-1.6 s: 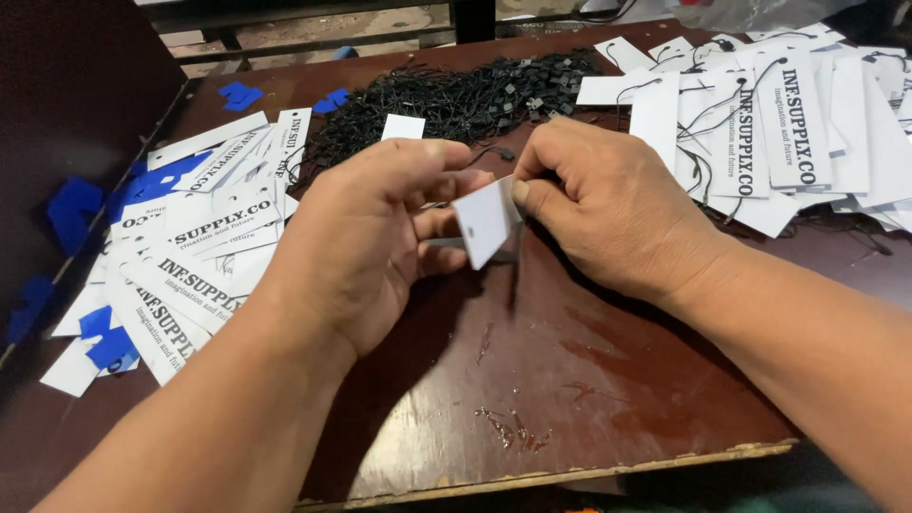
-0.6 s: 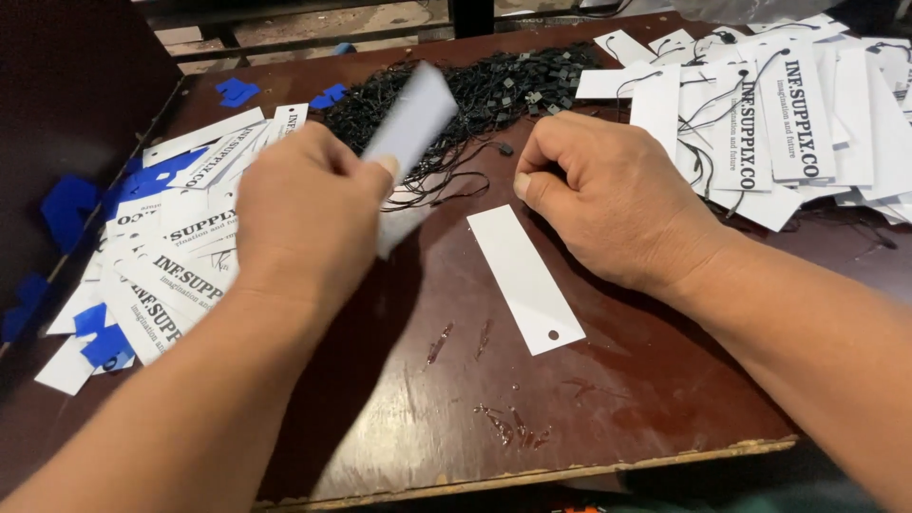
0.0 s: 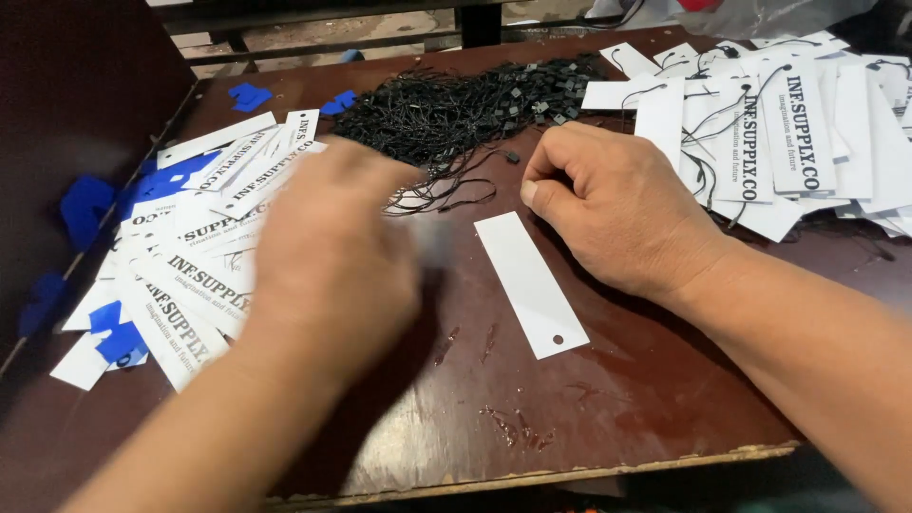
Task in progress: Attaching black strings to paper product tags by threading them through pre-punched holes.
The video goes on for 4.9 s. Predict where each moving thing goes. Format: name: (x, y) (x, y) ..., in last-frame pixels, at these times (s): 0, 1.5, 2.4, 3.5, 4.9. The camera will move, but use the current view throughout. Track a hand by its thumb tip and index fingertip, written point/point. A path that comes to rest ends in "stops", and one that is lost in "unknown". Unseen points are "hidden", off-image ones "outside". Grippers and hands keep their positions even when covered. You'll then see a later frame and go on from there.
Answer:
white paper tag: (530, 285) (553, 147) (501, 222) (512, 241) (515, 238)
left hand: (426, 215)/(416, 175) (554, 127)/(524, 204) (497, 196)/(514, 173) (527, 200)/(546, 190) (526, 198)/(550, 173)
right hand: (534, 181)/(543, 201) (545, 189)/(530, 191) (536, 170)/(536, 180) (541, 173)/(533, 181) (534, 166)/(545, 176)

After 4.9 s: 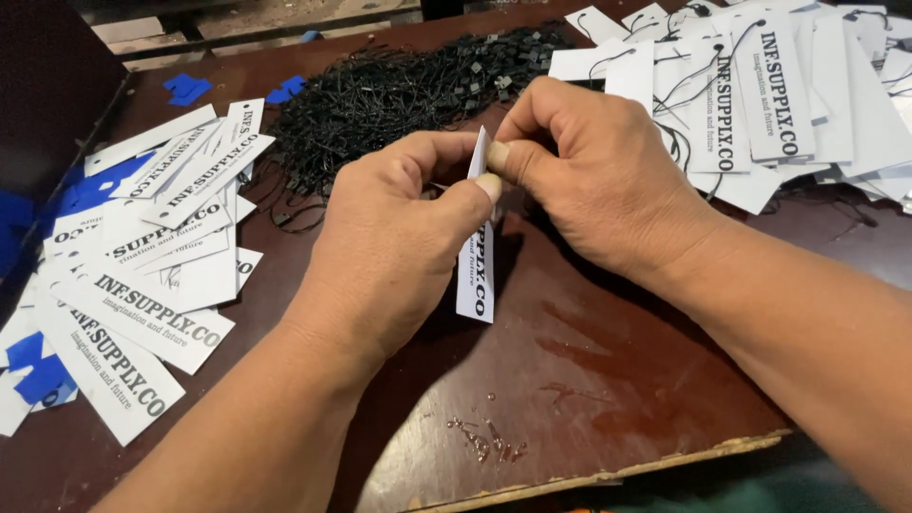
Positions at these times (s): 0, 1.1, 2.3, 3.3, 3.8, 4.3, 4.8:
white paper tag: (477, 231) (556, 229) (527, 194) (599, 118) (704, 76) (729, 87) (756, 98)
black string with plastic fastener: hidden (463, 142) (444, 135) (589, 59) (624, 62) (662, 64) (703, 67)
left hand: (483, 188)/(510, 157) (471, 160)/(469, 183) (397, 133)/(376, 145) (449, 169)/(445, 177) (391, 157)/(392, 141) (407, 160)/(406, 151) (465, 204)/(456, 209)
right hand: (494, 150)/(507, 160) (493, 158)/(490, 179) (513, 147)/(518, 161) (615, 74)/(643, 35) (801, 14)/(809, 39) (559, 69)/(523, 48) (480, 157)/(482, 170)

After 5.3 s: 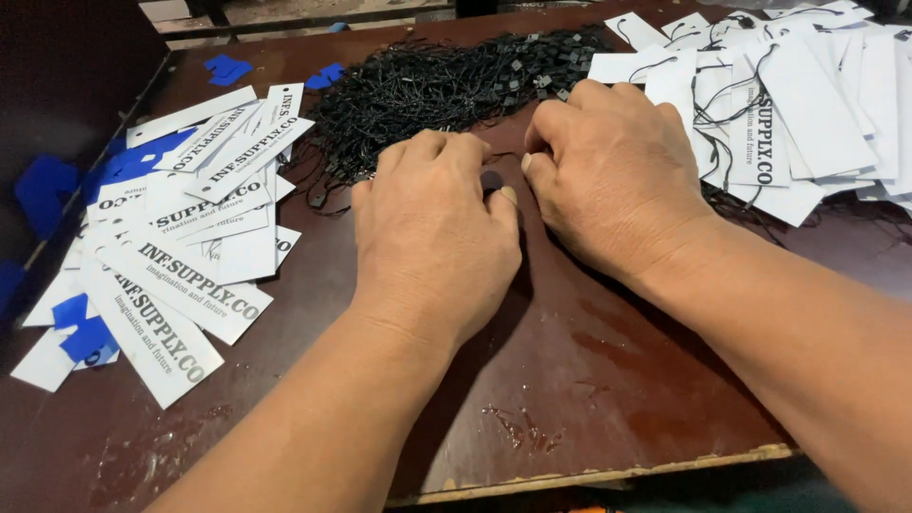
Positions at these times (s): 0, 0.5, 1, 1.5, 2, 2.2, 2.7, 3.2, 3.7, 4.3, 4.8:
black string with plastic fastener: (504, 155) (511, 152) (501, 135) (508, 131) (513, 132) (518, 146) (516, 165) (522, 176) (517, 183) (520, 181) (526, 128)
left hand: (495, 194)/(484, 180) (499, 191)/(491, 155) (496, 179)/(504, 137) (440, 162)/(456, 162) (445, 161)/(457, 170) (447, 163)/(461, 171) (447, 167)/(460, 173) (447, 173)/(462, 177) stops
right hand: (538, 152)/(547, 155) (543, 147)/(554, 157) (528, 143)/(528, 110) (576, 114)/(552, 113) (597, 103)/(559, 103) (582, 111)/(547, 111) (574, 124)/(536, 130) (567, 128)/(533, 134) (557, 134)/(525, 142) (560, 132)/(525, 140) (626, 87)/(590, 81)

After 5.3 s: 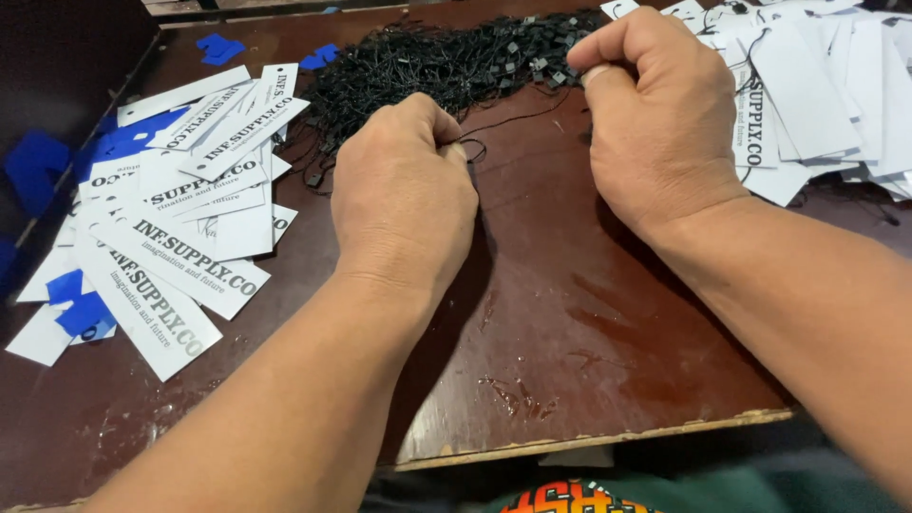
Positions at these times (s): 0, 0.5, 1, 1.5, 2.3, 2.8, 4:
black string with plastic fastener: (522, 117) (519, 124) (511, 104) (492, 130) (485, 137) (503, 118) (501, 172)
left hand: (436, 147)/(460, 154) (431, 152)/(456, 156) (427, 151)/(450, 148) (439, 140)/(460, 137) (468, 150)/(480, 126) (459, 142)/(475, 136) (488, 134)/(489, 91)
right hand: (610, 76)/(576, 70) (605, 81)/(567, 76) (616, 69)/(581, 65) (644, 77)/(603, 47) (493, 136)/(493, 152) (547, 104)/(541, 131) (503, 154)/(502, 155)

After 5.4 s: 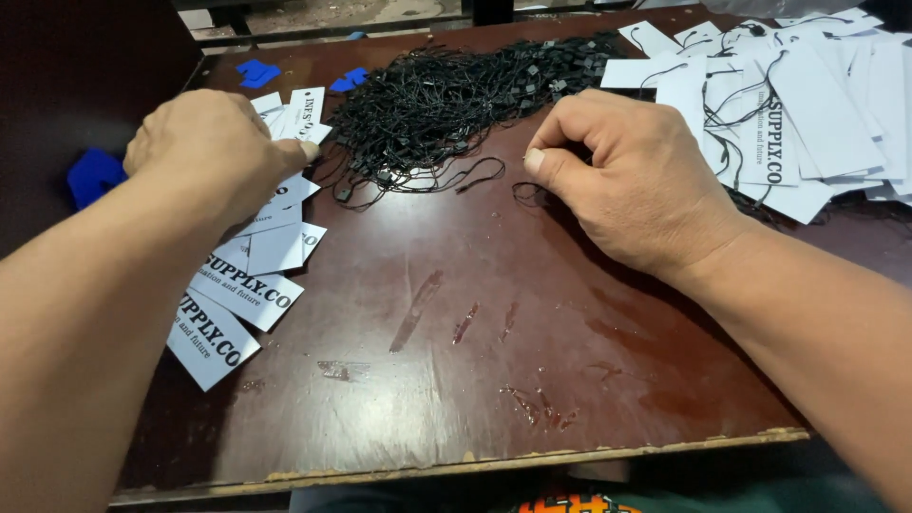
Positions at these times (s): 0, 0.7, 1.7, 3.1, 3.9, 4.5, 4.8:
white paper tag: (285, 154) (331, 107) (471, 143) (465, 149) (503, 192) (503, 203) (501, 202)
left hand: (314, 142)/(260, 149) (324, 105)/(347, 72) (459, 120)/(465, 113) (455, 161)/(466, 106) (491, 184)/(531, 140) (514, 184)/(565, 147) (528, 172)/(553, 132)
right hand: (539, 153)/(540, 174) (543, 151)/(545, 172) (550, 139)/(552, 159) (550, 154)/(547, 153) (540, 146)/(547, 154) (550, 136)/(556, 150) (544, 139)/(556, 150)

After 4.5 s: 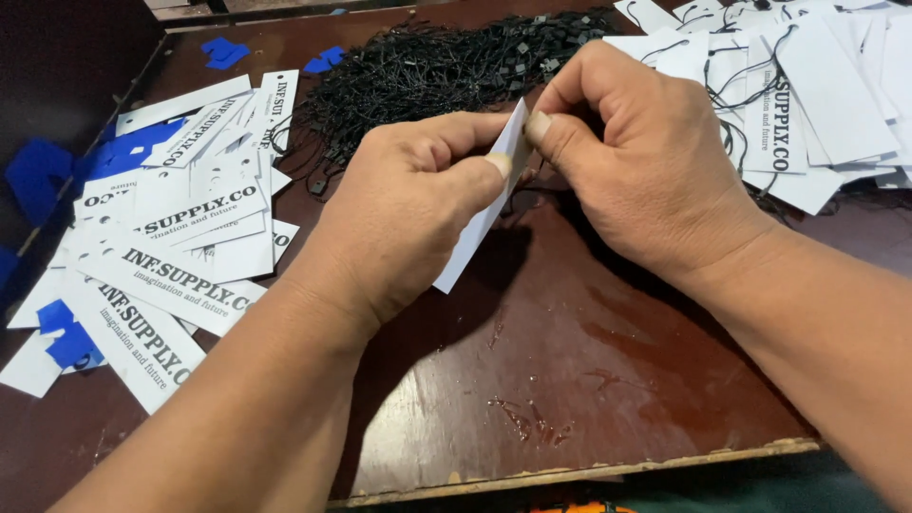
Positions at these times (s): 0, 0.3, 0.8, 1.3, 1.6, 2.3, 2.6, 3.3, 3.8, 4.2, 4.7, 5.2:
white paper tag: (484, 197) (483, 200) (530, 175) (540, 179) (538, 181) (536, 183) (527, 187) (512, 197) (551, 202) (602, 175) (580, 210) (580, 140)
black string with plastic fastener: (533, 177) (533, 176) (556, 175) (556, 162) (556, 155) hidden hidden (544, 179) (522, 189) (549, 223) (540, 153) (531, 78)
left hand: (500, 172)/(556, 130) (516, 159)/(543, 113) (533, 125)/(566, 113) (531, 126)/(553, 116) (535, 127)/(560, 106) (537, 128)/(564, 110) (529, 135)/(560, 118) (524, 103)/(536, 127) (520, 122)/(519, 147) (517, 128)/(510, 159) (508, 129)/(507, 157) (466, 111)/(475, 126)
right hand: (540, 118)/(546, 133) (533, 121)/(546, 133) (557, 99)/(563, 117) (554, 111)/(545, 120) (558, 104)/(555, 120) (557, 104)/(555, 126) (552, 107)/(555, 127) (537, 120)/(550, 137) (528, 125)/(537, 141) (529, 132)/(532, 153) (566, 153)/(526, 150) (599, 92)/(585, 83)

